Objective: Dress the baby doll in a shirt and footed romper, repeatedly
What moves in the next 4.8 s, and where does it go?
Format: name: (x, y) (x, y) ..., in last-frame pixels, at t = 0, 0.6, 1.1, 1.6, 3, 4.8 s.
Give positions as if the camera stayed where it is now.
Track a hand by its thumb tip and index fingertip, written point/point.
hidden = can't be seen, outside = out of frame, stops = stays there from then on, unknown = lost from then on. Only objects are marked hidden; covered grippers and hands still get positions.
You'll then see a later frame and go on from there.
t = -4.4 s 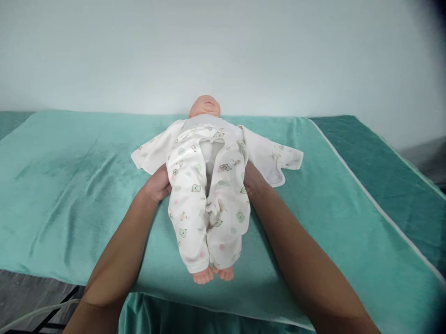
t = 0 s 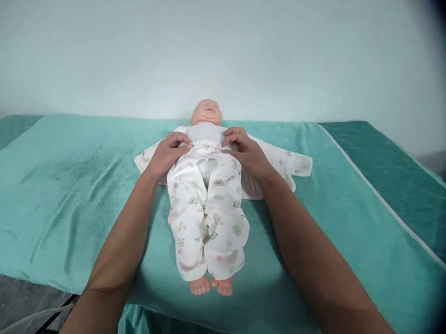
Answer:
white patterned baby pants: (207, 206) (208, 203) (210, 199) (212, 198) (213, 190) (213, 196)
left hand: (191, 147)/(190, 146) (194, 138)/(190, 139) (190, 130)/(188, 132) (187, 128)/(184, 133) (191, 159)/(190, 154) (186, 149)/(192, 153)
right hand: (221, 152)/(224, 148) (219, 140)/(223, 143) (215, 129)/(221, 134) (220, 127)/(226, 133) (226, 154)/(224, 155) (228, 152)/(231, 161)

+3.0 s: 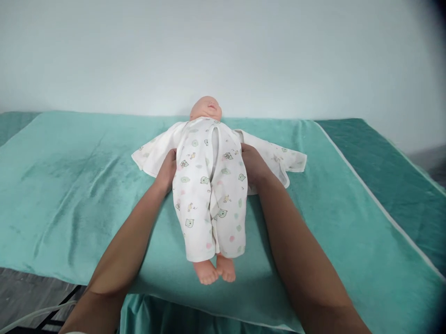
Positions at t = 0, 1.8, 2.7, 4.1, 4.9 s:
baby doll: (209, 161) (210, 161) (206, 167) (206, 186) (206, 186)
white patterned baby pants: (210, 186) (211, 191) (207, 187) (208, 210) (208, 209)
left hand: (189, 156)/(189, 151) (184, 146)/(190, 150) (176, 170)/(176, 158) (176, 259)/(179, 264) (228, 279)/(227, 284)
right hand: (223, 151)/(221, 151) (225, 149)/(228, 157) (237, 167)/(235, 153) (235, 279)/(223, 272) (244, 279)/(241, 283)

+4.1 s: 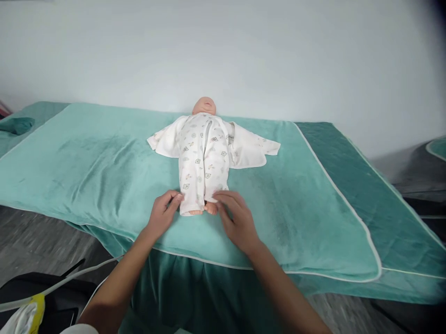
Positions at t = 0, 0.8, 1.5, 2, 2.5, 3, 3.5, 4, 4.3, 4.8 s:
left hand: (180, 196)/(181, 203) (214, 205)/(213, 209) (187, 160)/(190, 153) (196, 161)/(198, 159) unknown
right hand: (219, 206)/(211, 200) (225, 210)/(223, 212) (216, 166)/(211, 161) (215, 162)/(212, 161) (220, 169)/(217, 169) (229, 176)/(224, 182) (219, 177)/(217, 177) (248, 165)/(251, 162) (247, 160)/(255, 157) (229, 129)/(225, 134)

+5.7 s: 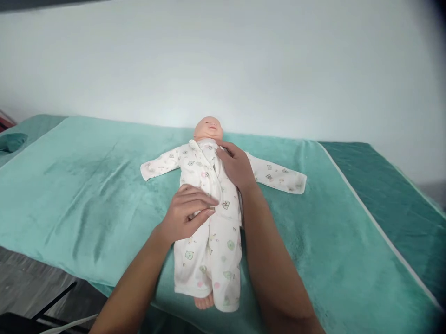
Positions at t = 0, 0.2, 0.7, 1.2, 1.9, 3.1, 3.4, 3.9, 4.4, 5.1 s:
left hand: (213, 209)/(214, 216) (190, 172)/(197, 182) (208, 137)/(218, 137) (211, 137)/(213, 141) (205, 137)/(207, 139) (205, 142)/(213, 143) (204, 144)/(213, 142) (203, 158)/(209, 151) (206, 153)/(206, 157) (201, 153)/(202, 149)
right hand: (219, 149)/(216, 144) (224, 146)/(228, 146) (219, 148)/(224, 154) (215, 136)/(214, 141) (216, 136)/(215, 140) (220, 142)/(215, 141) (218, 150)/(211, 146) (214, 155)/(209, 147) (210, 161)/(215, 158) (218, 151)/(216, 154)

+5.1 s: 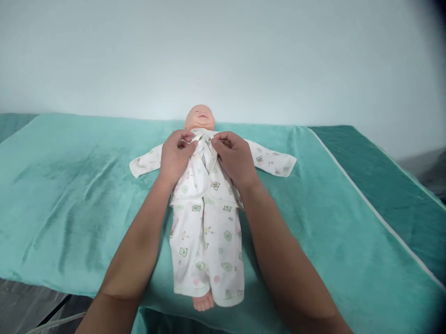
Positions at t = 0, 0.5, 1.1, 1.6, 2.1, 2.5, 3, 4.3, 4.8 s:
left hand: (195, 144)/(195, 139) (194, 142)/(197, 144) (201, 140)/(202, 140) (199, 143)/(201, 145) (202, 143)/(203, 145) (204, 143)/(204, 143) (202, 146)/(204, 143) (210, 164)/(203, 165) (212, 161)/(212, 162)
right hand: (213, 141)/(212, 144) (204, 152)/(204, 149) (209, 145)/(207, 143) (208, 146)/(206, 142) (206, 148)/(206, 143) (203, 153)/(205, 146) (202, 157)/(202, 141) (212, 156)/(222, 169) (213, 156)/(218, 169)

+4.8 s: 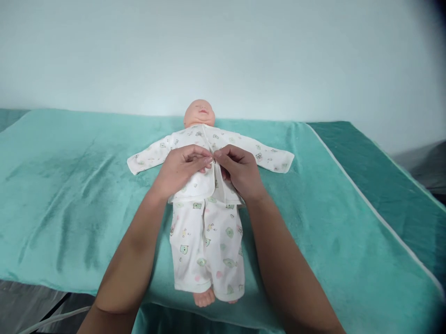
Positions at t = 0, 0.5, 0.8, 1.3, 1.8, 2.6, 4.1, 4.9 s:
left hand: (212, 157)/(212, 158) (214, 159)/(210, 160) (212, 159)/(210, 160) (211, 157)/(210, 158) (213, 158)/(210, 157) (211, 156)/(208, 155) (190, 155)/(197, 155) (167, 149)/(173, 145)
right hand: (213, 151)/(218, 165) (212, 152)/(216, 166) (216, 151)/(217, 165) (210, 165)/(214, 159) (209, 165)/(214, 160) (213, 159)/(214, 156) (214, 159)/(214, 163) (198, 198)/(209, 209)

